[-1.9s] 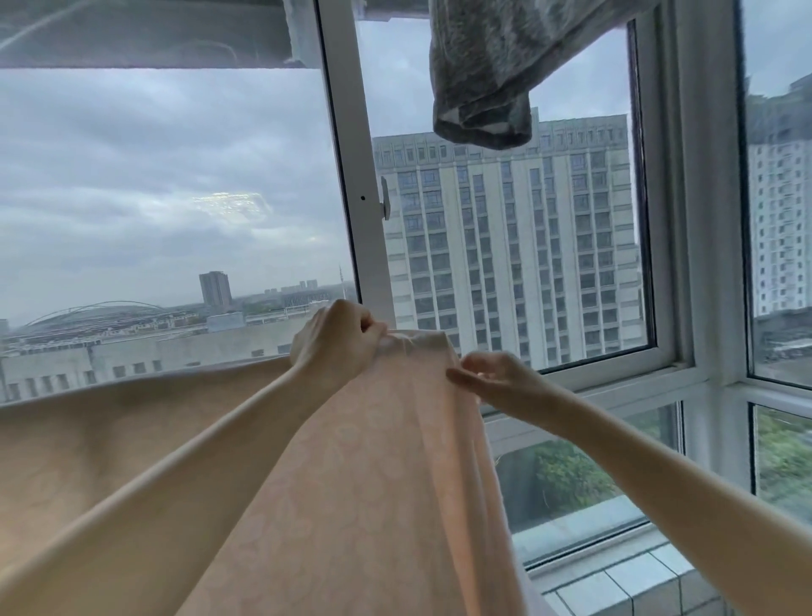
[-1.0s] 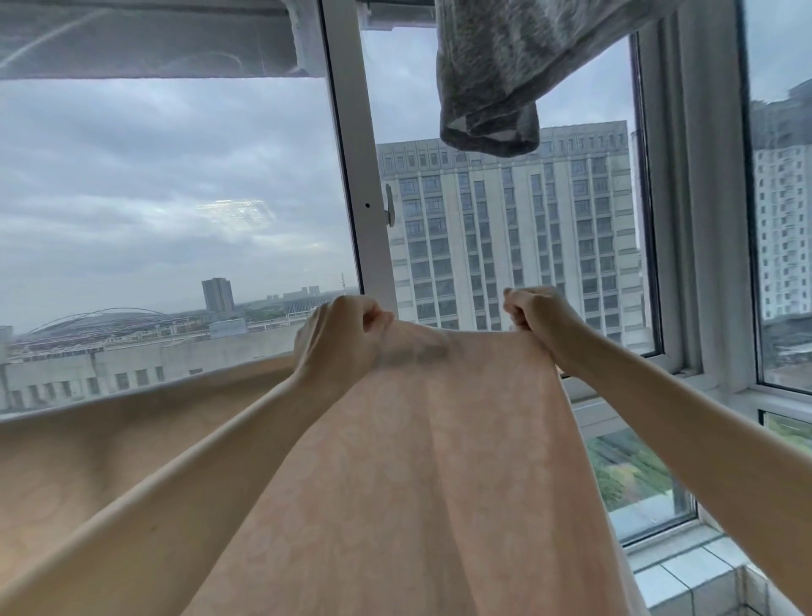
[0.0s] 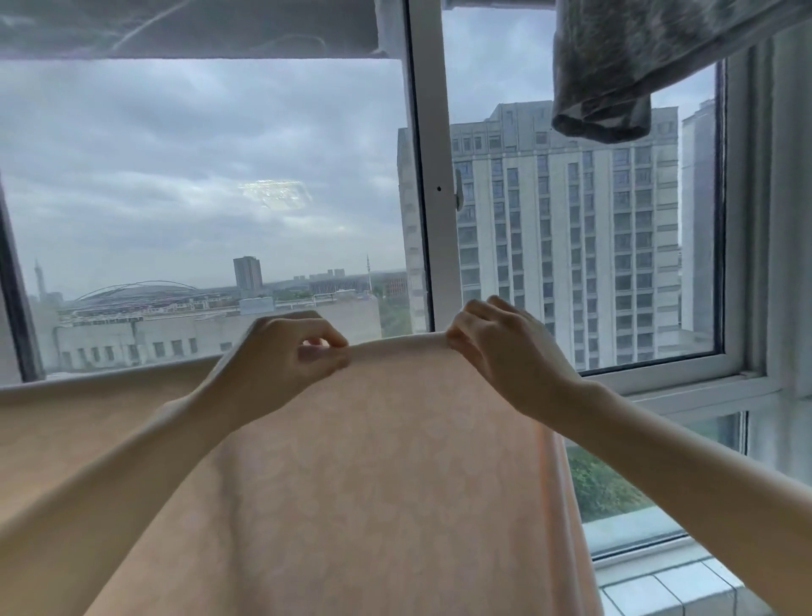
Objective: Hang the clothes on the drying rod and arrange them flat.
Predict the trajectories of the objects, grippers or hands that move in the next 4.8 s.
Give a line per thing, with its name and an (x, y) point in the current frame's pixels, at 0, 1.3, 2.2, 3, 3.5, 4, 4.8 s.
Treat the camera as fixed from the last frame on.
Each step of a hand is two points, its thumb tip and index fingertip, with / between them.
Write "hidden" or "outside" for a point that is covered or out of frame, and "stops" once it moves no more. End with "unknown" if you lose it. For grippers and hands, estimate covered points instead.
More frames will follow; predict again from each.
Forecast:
peach patterned sheet: (330, 483) (123, 555) (36, 586) outside outside outside outside
left hand: (348, 361)/(347, 353) (65, 403)/(85, 385) outside outside outside outside outside
right hand: (449, 338)/(454, 338) (205, 382)/(212, 349) (181, 355)/(190, 355) (105, 430)/(67, 389) outside outside outside

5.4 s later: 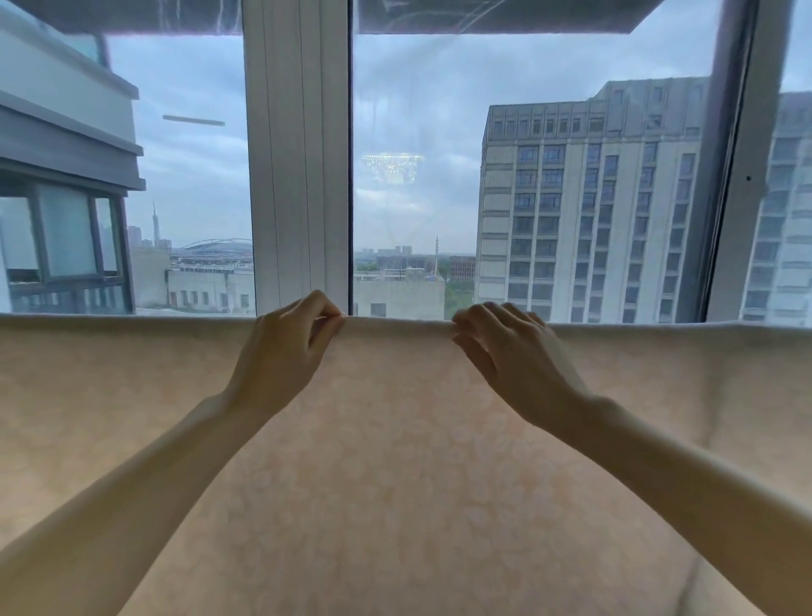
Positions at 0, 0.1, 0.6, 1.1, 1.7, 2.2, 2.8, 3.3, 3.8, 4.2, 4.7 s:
peach patterned sheet: (406, 470) (404, 469) (384, 461) (375, 446) (207, 444) (149, 452) (143, 436) (112, 451) (143, 448) (123, 448) (45, 454)
left hand: (346, 317)/(337, 321) (339, 304)/(330, 311) (331, 350)/(330, 354) (237, 334)/(238, 309) (185, 326)/(201, 319) (128, 324)/(134, 313) (109, 284)/(110, 290) (59, 329)/(75, 333) (75, 325)/(91, 315) (70, 324)/(84, 313) (29, 335)/(45, 308)
right hand: (456, 334)/(457, 326) (441, 325)/(450, 324) (452, 375)/(445, 368) (443, 367)/(421, 351) (260, 336)/(247, 335) (270, 331)/(262, 324) (248, 283)/(246, 290) (233, 341)/(208, 338) (266, 359)/(248, 354) (208, 333)/(203, 321) (86, 346)/(74, 315)

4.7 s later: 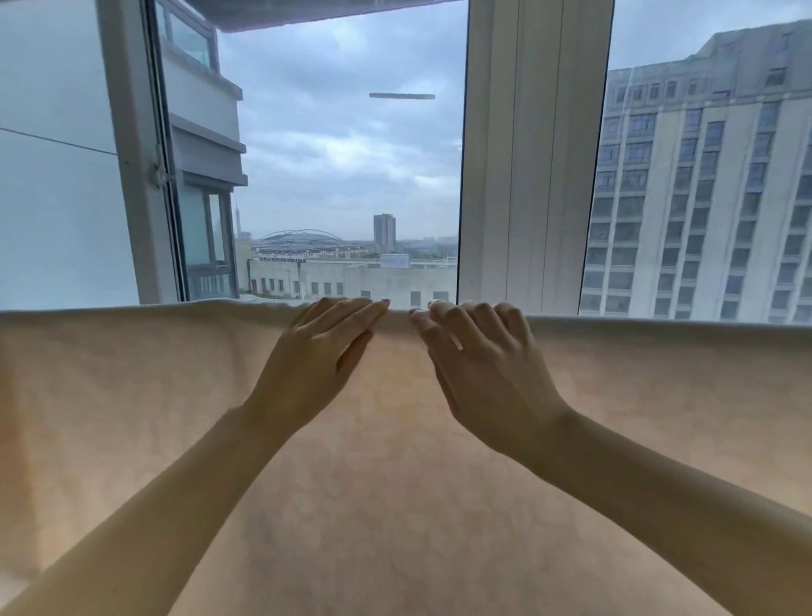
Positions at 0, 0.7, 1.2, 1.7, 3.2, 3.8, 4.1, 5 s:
peach patterned sheet: (419, 470) (287, 455) (265, 439) (268, 459) (157, 440) (105, 429) (137, 452) (72, 444)
left hand: (368, 330)/(379, 300) (237, 306)/(241, 306) (177, 264)/(198, 276) (199, 341)/(202, 344) (29, 323)/(58, 307) outside outside/(17, 323) outside
right hand: (444, 346)/(426, 310) (340, 338)/(327, 319) (277, 276)/(300, 284) (292, 345)/(296, 336) (140, 317)/(152, 319) (37, 277)/(72, 285) (136, 340)/(127, 331) (51, 297)/(46, 299)

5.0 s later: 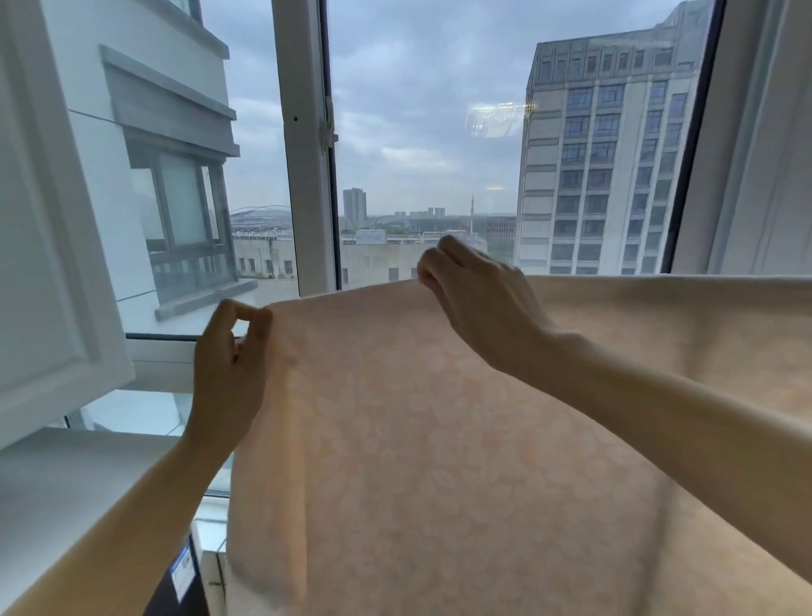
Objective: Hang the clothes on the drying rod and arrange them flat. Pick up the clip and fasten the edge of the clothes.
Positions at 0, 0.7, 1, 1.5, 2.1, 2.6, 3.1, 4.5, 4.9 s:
peach patterned sheet: (507, 451) (513, 503) (485, 475) (609, 504) stops
left hand: (269, 310)/(269, 329) (263, 506)/(239, 521) (211, 608)/(204, 580) outside unknown
right hand: (437, 277)/(433, 279) (385, 417)/(360, 388) (342, 538)/(316, 501) outside outside unknown

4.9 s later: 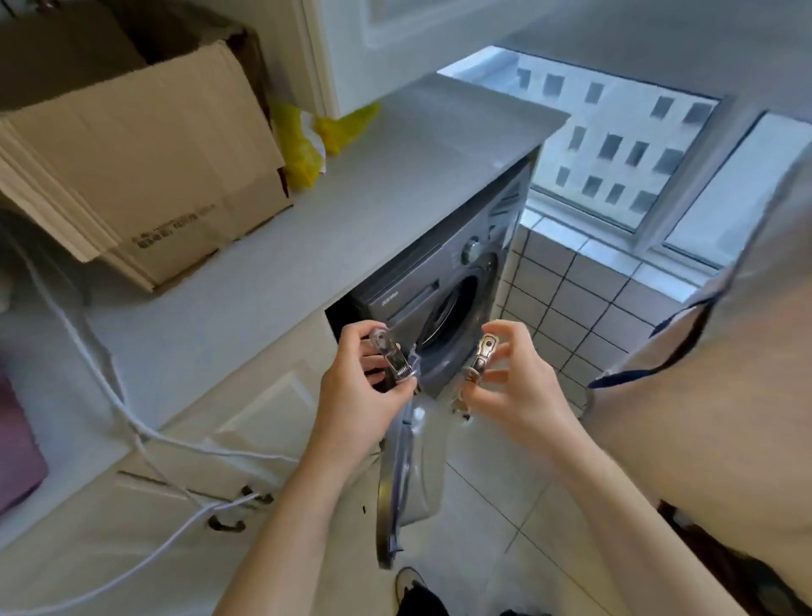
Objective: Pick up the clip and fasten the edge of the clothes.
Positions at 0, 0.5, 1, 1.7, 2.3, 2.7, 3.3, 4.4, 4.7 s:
metal clothes clip: (396, 358) (710, 428) outside outside hidden hidden hidden hidden hidden
metal clothes clip: (476, 370) outside outside hidden outside outside outside hidden hidden
left hand: (415, 383)/(393, 335) (768, 462)/(729, 389) outside unknown
right hand: (459, 386)/(480, 335) outside outside unknown

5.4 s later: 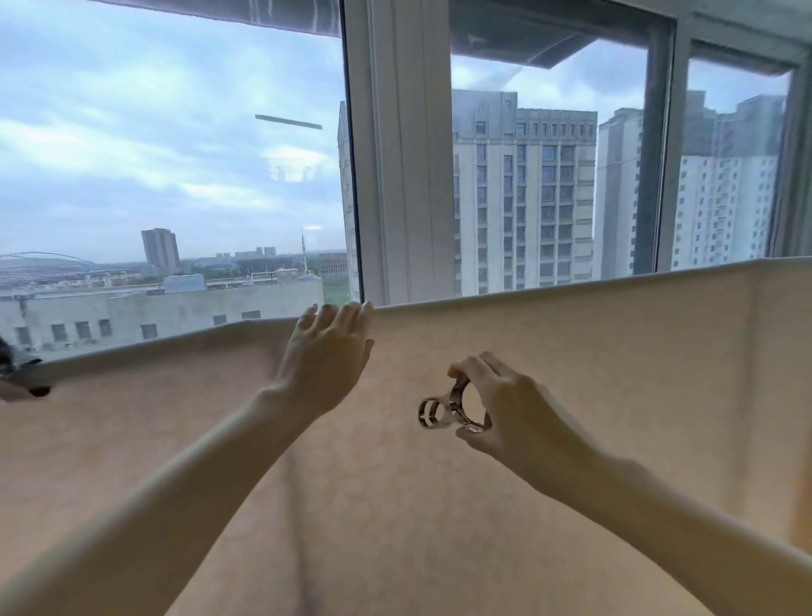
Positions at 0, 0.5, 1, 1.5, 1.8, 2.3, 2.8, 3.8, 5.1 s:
metal clothes clip: (450, 406) (532, 411) (559, 358) (631, 337) (695, 331) (789, 335) outside outside outside
left hand: (369, 339)/(363, 301) (424, 328)/(403, 302) (530, 307)/(503, 293) (596, 287)/(572, 284) (612, 288)/(614, 268) (663, 283)/(662, 264) (711, 277)/(710, 264) (776, 262)/(748, 261) (787, 263)/(778, 262)
right hand: (449, 431)/(444, 373) (530, 412)/(533, 376) (563, 362)/(564, 333) (637, 348)/(633, 304) (694, 347)/(690, 299) (795, 358)/(793, 307) outside outside outside

